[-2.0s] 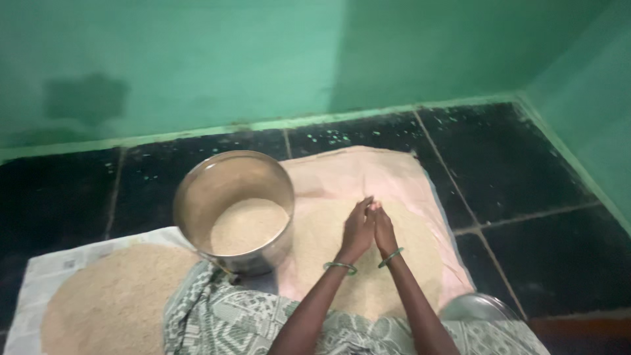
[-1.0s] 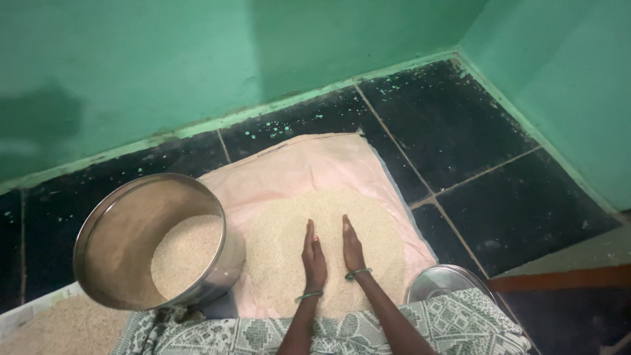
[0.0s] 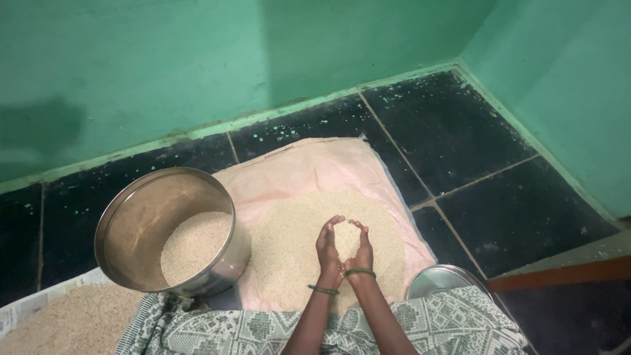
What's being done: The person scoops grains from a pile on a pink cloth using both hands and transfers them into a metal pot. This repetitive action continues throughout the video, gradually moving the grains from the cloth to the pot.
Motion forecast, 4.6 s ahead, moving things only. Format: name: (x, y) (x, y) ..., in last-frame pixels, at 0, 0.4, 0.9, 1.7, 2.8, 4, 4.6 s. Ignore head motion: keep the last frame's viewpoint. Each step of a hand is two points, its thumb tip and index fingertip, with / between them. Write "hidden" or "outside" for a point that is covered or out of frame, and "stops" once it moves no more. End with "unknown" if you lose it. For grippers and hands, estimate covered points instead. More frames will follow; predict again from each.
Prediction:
handful of rice grains: (346, 240) (344, 227) (266, 213) hidden hidden hidden hidden
left hand: (330, 225)/(339, 220) (325, 211)/(336, 203) (236, 201)/(248, 184) (181, 216)/(188, 208) (319, 214)/(315, 198) (319, 224)/(327, 217) (327, 222)/(330, 215)
right hand: (367, 230)/(353, 224) (367, 216)/(353, 207) (291, 190)/(272, 184) (186, 211)/(177, 216) (333, 211)/(316, 200) (349, 219)/(336, 215) (348, 221)/(339, 214)

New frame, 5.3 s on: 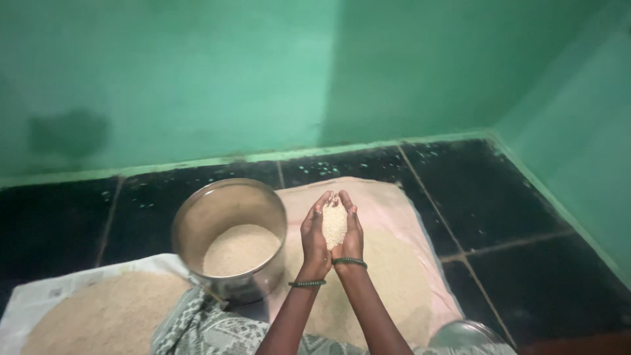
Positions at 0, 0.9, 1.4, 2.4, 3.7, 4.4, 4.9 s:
handful of rice grains: (334, 224) (253, 231) hidden hidden hidden hidden hidden
left hand: (318, 207)/(330, 195) (233, 207)/(238, 206) (239, 210)/(237, 208) (335, 214)/(331, 199) (359, 251)/(356, 238) (360, 240)/(364, 235) (364, 240)/(368, 235)
right hand: (355, 207)/(342, 193) (271, 195)/(239, 207) (267, 191)/(244, 188) (331, 214)/(332, 189) (380, 253)/(377, 244) (392, 255)/(380, 249) (391, 251)/(384, 238)

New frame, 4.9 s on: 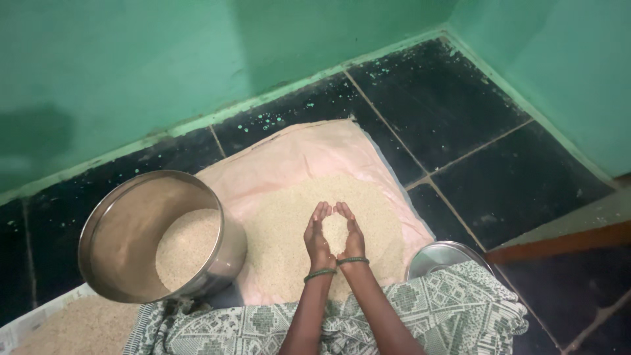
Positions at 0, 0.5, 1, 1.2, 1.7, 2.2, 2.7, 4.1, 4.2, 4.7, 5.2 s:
handful of rice grains: (335, 233) (323, 235) (210, 241) (164, 235) hidden hidden hidden hidden hidden hidden hidden
handful of rice grains: hidden hidden hidden hidden hidden hidden hidden (337, 231) (339, 229) (313, 228) (191, 242)
left hand: (316, 215)/(322, 205) (294, 217)/(308, 206) (162, 230)/(179, 211) (126, 215)/(146, 191) (126, 219)/(130, 196) (144, 223)/(155, 194) (311, 209)/(312, 191) (309, 218)/(325, 218) (310, 216)/(325, 215) (276, 213)/(293, 207) (139, 234)/(160, 219)
right hand: (350, 215)/(340, 203) (346, 212)/(334, 207) (232, 197)/(213, 199) (173, 197)/(152, 194) (168, 201)/(160, 212) (177, 217)/(172, 196) (337, 199)/(329, 185) (349, 219)/(347, 205) (354, 213)/(348, 203) (336, 202)/(330, 198) (206, 214)/(196, 210)

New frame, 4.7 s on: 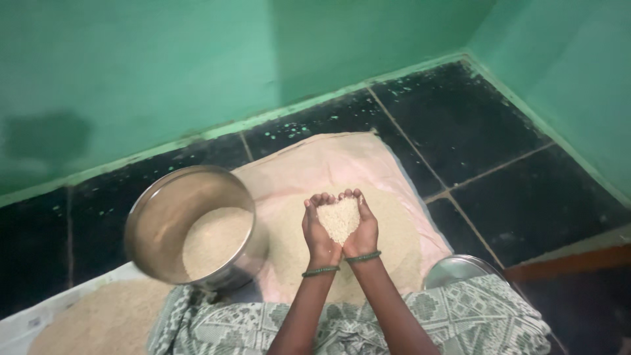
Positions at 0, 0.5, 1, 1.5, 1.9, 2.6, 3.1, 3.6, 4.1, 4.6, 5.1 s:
handful of rice grains: (338, 219) (231, 220) hidden hidden hidden hidden hidden hidden hidden hidden hidden
handful of rice grains: hidden hidden hidden hidden hidden hidden hidden (342, 233) (349, 247) (335, 233) (263, 236)
left hand: (306, 202)/(322, 198) (188, 210)/(206, 198) (188, 208)/(198, 194) (166, 212)/(167, 195) (283, 206)/(270, 181) (336, 251)/(327, 234) (331, 200)/(331, 188) (324, 217)/(336, 212) (328, 230)/(337, 229) (308, 214)/(320, 207) (222, 224)/(236, 213)
right hand: (361, 197)/(355, 193) (247, 196)/(239, 191) (198, 218)/(190, 202) (192, 208)/(180, 210) (301, 211)/(282, 199) (343, 251)/(357, 232) (342, 202)/(339, 191) (356, 213)/(343, 211) (370, 235)/(359, 237) (361, 211)/(353, 219) (288, 201)/(282, 214)

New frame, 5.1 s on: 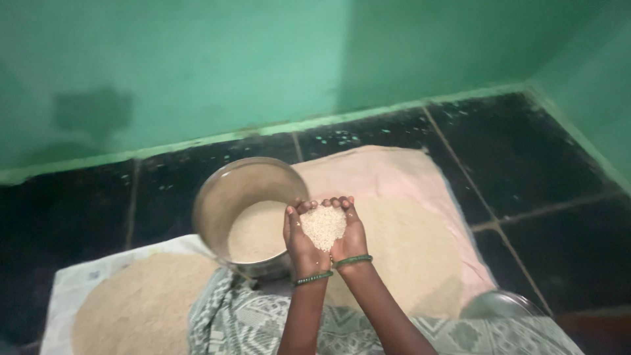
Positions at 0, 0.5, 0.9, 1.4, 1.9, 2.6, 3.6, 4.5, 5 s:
handful of rice grains: (323, 226) (270, 223) hidden hidden hidden hidden hidden hidden hidden
left hand: (288, 209)/(301, 201) (241, 206)/(241, 197) (250, 194)/(246, 187) (248, 183)/(250, 177) (298, 189)/(279, 174) (342, 226)/(327, 213) (351, 202)/(340, 190) (371, 232)/(365, 216) (388, 223)/(384, 208)
right hand: (351, 197)/(345, 208) (277, 198)/(262, 195) (265, 190)/(249, 189) (271, 177)/(248, 176) (302, 190)/(293, 178) (440, 236)/(458, 232) (411, 207)/(426, 194) (419, 233)/(426, 224) (405, 224)/(399, 209)

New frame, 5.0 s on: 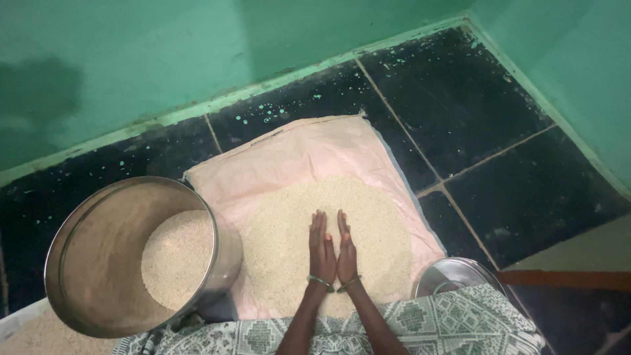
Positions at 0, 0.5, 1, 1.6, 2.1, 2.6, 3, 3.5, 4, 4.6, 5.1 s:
handful of rice grains: hidden hidden (335, 249) (331, 250) (340, 250) (303, 249) (178, 248) hidden hidden hidden hidden
left hand: (328, 234)/(323, 214) (319, 210)/(319, 197) (306, 241)/(313, 227) (309, 236)/(320, 233) (314, 233)/(325, 237) (263, 231)/(278, 235) (131, 235)/(152, 234) (126, 241)/(136, 223) (114, 258)/(99, 238) (151, 276)/(153, 217) (306, 234)/(298, 218)
right hand: (347, 235)/(341, 213) (334, 206)/(328, 194) (366, 230)/(346, 218) (355, 232)/(344, 231) (362, 231)/(359, 236) (338, 217)/(332, 230) (195, 209)/(186, 223) (130, 238)/(116, 240) (131, 262)/(121, 252) (164, 270)/(167, 213) (333, 222)/(339, 207)

